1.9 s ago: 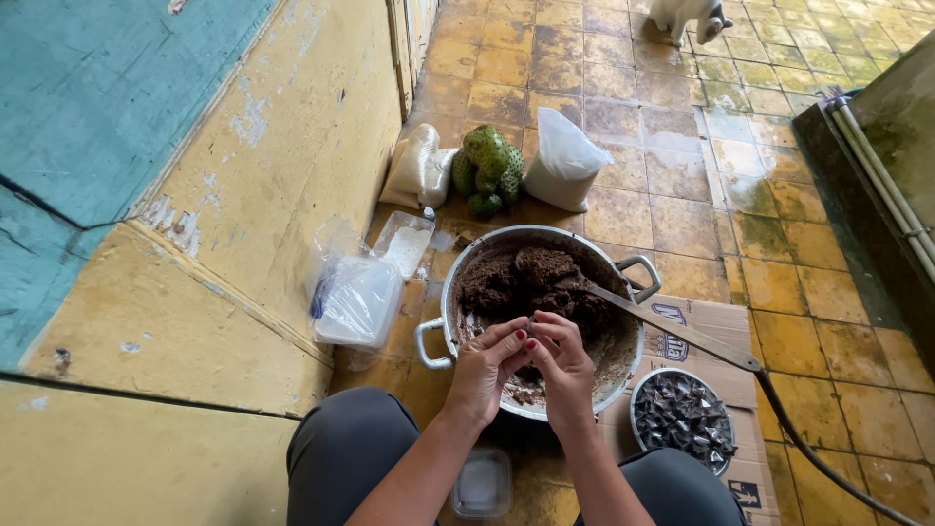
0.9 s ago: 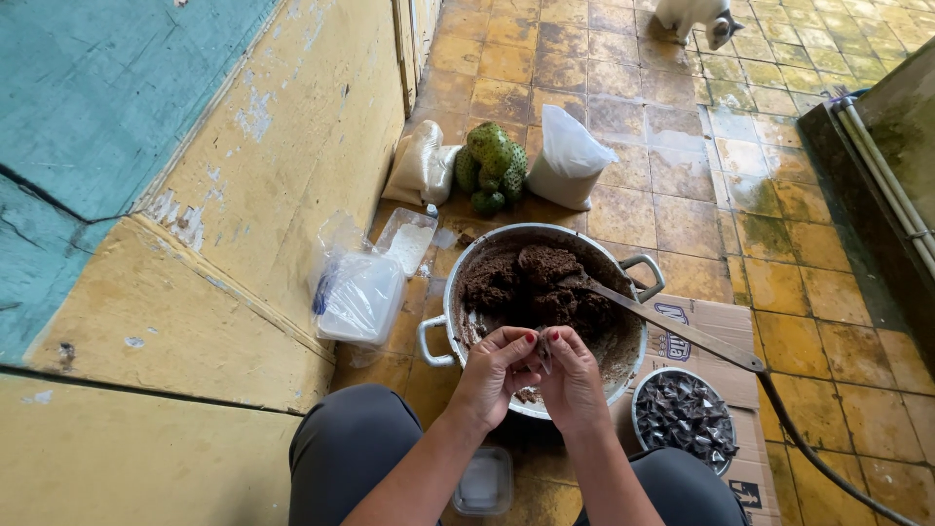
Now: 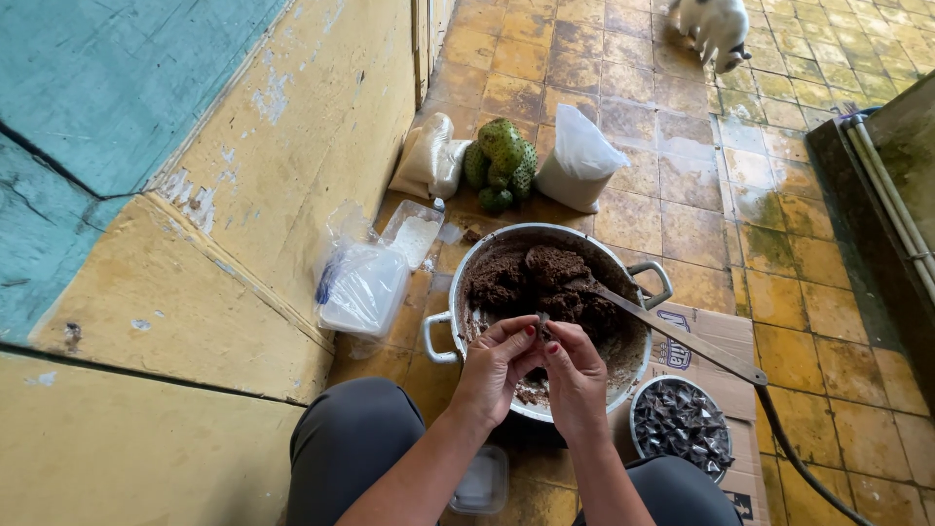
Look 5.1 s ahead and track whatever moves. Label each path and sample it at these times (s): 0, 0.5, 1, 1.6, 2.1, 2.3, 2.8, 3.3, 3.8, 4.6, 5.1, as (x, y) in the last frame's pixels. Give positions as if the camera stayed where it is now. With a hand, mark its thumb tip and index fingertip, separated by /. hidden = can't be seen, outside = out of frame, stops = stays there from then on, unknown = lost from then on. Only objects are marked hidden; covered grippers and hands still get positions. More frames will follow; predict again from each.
left hand: (530, 332)/(533, 319) (537, 336)/(540, 324) (540, 339)/(542, 327) (537, 336)/(537, 323) (526, 332)/(549, 321) (539, 340)/(550, 321) (533, 334)/(539, 329) (542, 343)/(546, 334) stops
right hand: (551, 346)/(549, 327) (553, 345)/(559, 331) (556, 346)/(555, 335) (559, 341)/(551, 325) (567, 340)/(565, 333) (566, 341)/(566, 334) (557, 347)/(556, 337) (557, 347)/(557, 339) (557, 346)/(556, 341) (564, 347)/(555, 336) (571, 341)/(553, 326)

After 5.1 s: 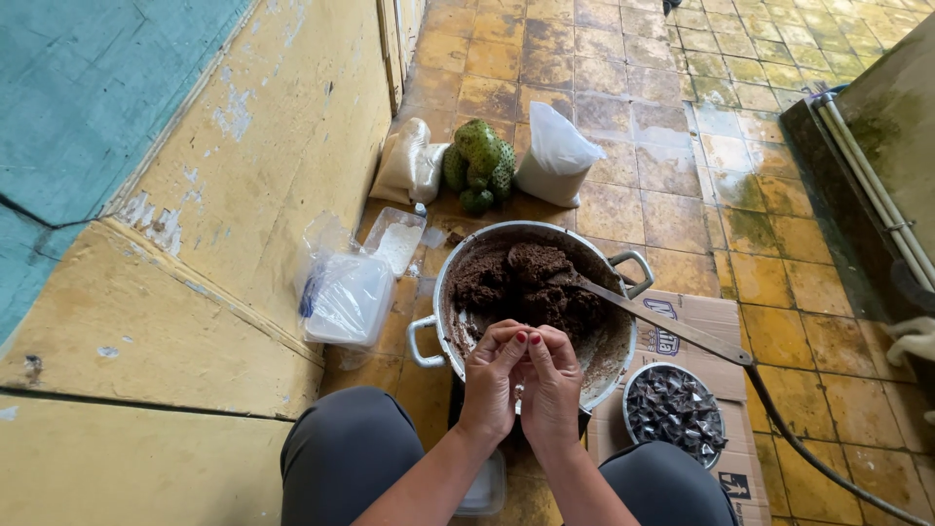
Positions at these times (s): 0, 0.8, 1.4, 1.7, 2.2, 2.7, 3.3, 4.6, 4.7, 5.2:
small plastic-wrapped brown sweet: (527, 333) (531, 333) (531, 336) (538, 337) (704, 382) (711, 447) hidden hidden hidden hidden
left hand: (525, 339)/(527, 337) (523, 339)/(527, 326) (527, 341)/(529, 337) (533, 343)/(534, 341) (509, 328)/(513, 312) (500, 330)/(505, 313) (489, 307)/(521, 307) (469, 307)/(461, 291) (468, 308)/(461, 291) (429, 300)/(478, 306)
right hand: (550, 336)/(532, 323) (539, 338)/(538, 332) (538, 341)/(537, 343) (544, 342)/(544, 347) (726, 392)/(721, 380) (720, 463)/(728, 456) (690, 376)/(699, 344) outside outside (499, 449)/(494, 447)

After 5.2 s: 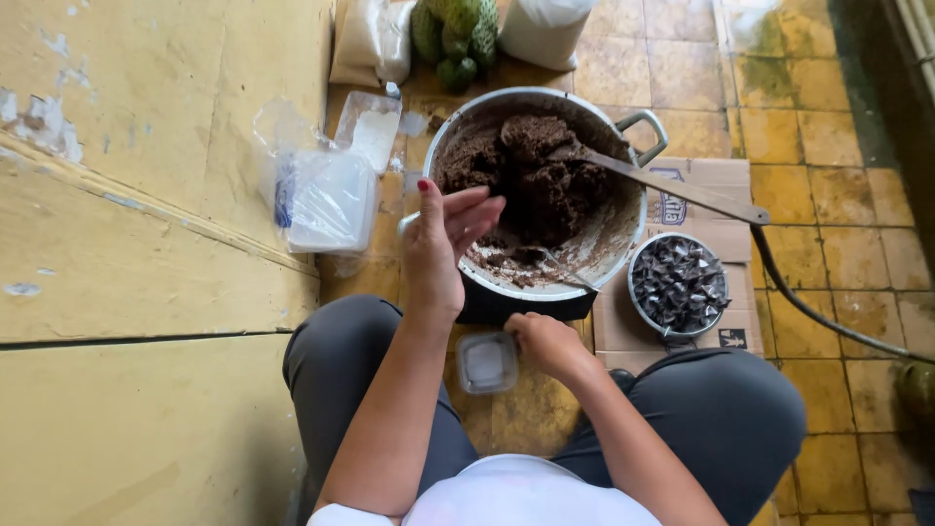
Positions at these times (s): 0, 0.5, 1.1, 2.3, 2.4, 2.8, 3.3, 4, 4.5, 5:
left hand: (425, 188)/(483, 191) (479, 209)/(488, 193) (496, 219)/(501, 203) (496, 224)/(506, 209) (497, 222)/(506, 208) (497, 219)/(508, 207) (497, 213)/(504, 200) (522, 294)/(521, 275) (519, 271)/(514, 291) (529, 279)/(531, 276)
right hand: (515, 338)/(509, 337) (505, 359)/(523, 347) (513, 356)/(517, 351) (504, 341)/(501, 337) (497, 340)/(495, 328) (496, 338)/(494, 335) (497, 341)/(497, 342) (530, 290)/(530, 309) (538, 282)/(537, 307) (549, 276)/(550, 304)

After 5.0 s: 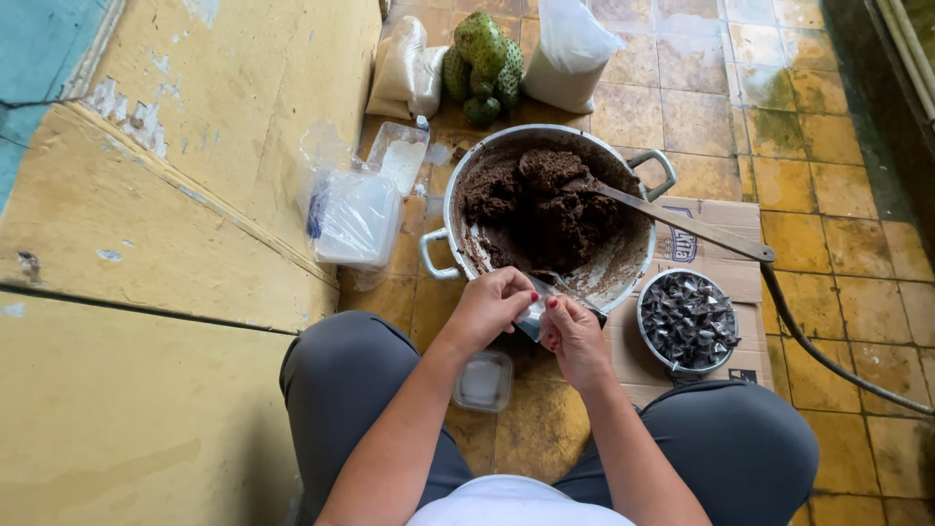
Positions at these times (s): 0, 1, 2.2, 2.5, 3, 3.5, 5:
clear plastic wrapper square: (532, 313) (471, 196) (455, 182) (455, 188) (455, 175) (457, 184) (477, 196)
metal spoon: (560, 285) (564, 282) (525, 225) (531, 232) (517, 240) (528, 230) (539, 237)
left hand: (531, 295)/(534, 293) (466, 203)/(477, 185) (442, 182)/(451, 166) (439, 186)/(452, 168) (440, 183)/(452, 165) (437, 184)/(452, 167) (465, 206)/(478, 184)
right hand: (551, 295)/(552, 322) (568, 289)/(578, 290) (547, 245)/(536, 232) (542, 253)/(534, 240) (536, 256)/(530, 242) (547, 252)/(541, 238) (564, 259)/(550, 247)

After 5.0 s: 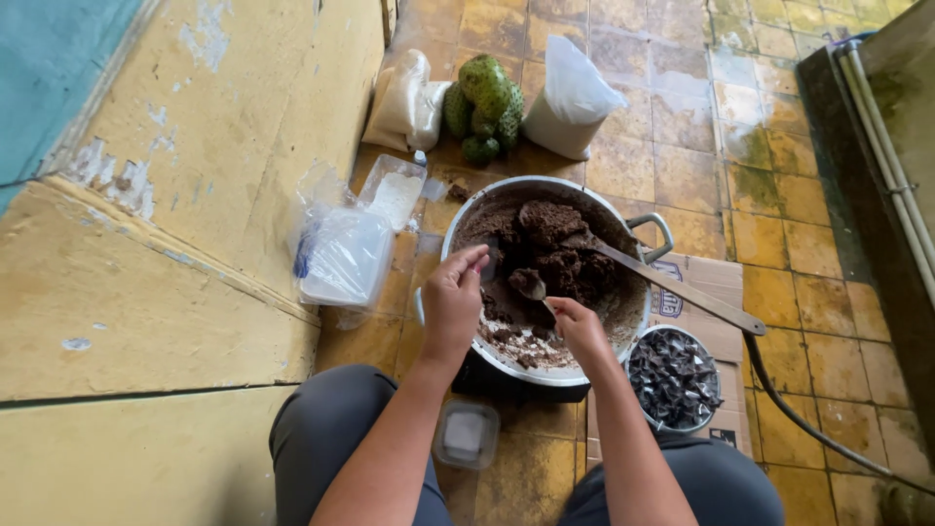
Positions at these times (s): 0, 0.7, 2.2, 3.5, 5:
clear plastic wrapper square: (486, 263) (540, 287) (547, 308) (551, 323) (553, 330)
metal spoon: (538, 294) (569, 285) (572, 359) hidden hidden
left hand: (473, 273)/(488, 251) (546, 297)/(538, 257) (533, 326)/(538, 268) (535, 313)/(536, 284) (537, 314)/(554, 300)
right hand: (561, 319)/(548, 304) (581, 339)/(582, 309) (583, 322)/(572, 307) (570, 335)/(568, 305) (577, 333)/(579, 309)

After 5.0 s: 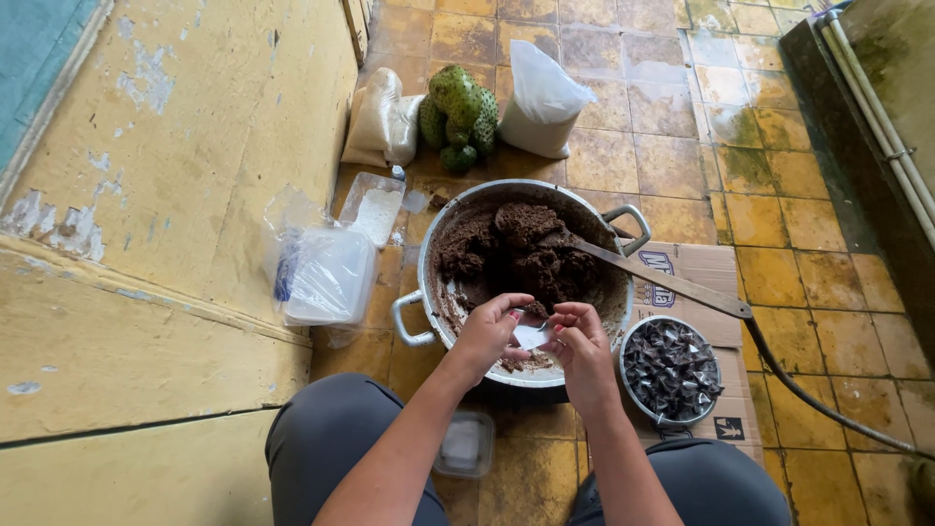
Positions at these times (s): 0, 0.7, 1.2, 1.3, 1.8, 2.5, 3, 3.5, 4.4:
clear plastic wrapper square: (532, 330) (529, 326) (528, 330) (527, 330) (520, 328) (529, 318) (536, 325) (550, 328) (565, 358)
left hand: (513, 316)/(531, 300) (513, 312)/(527, 283) (512, 315)/(525, 287) (511, 315)/(522, 288) (508, 314)/(517, 290) (513, 330)/(528, 289) (544, 339)/(546, 307) (544, 330)/(546, 310) (560, 351)/(565, 341)
right hand: (557, 331)/(557, 306) (547, 326)/(545, 306) (545, 339)/(543, 307) (544, 339)/(541, 306) (541, 335)/(531, 311) (551, 329)/(542, 307) (560, 337)/(549, 314) (560, 342)/(559, 324) (578, 344)/(576, 340)

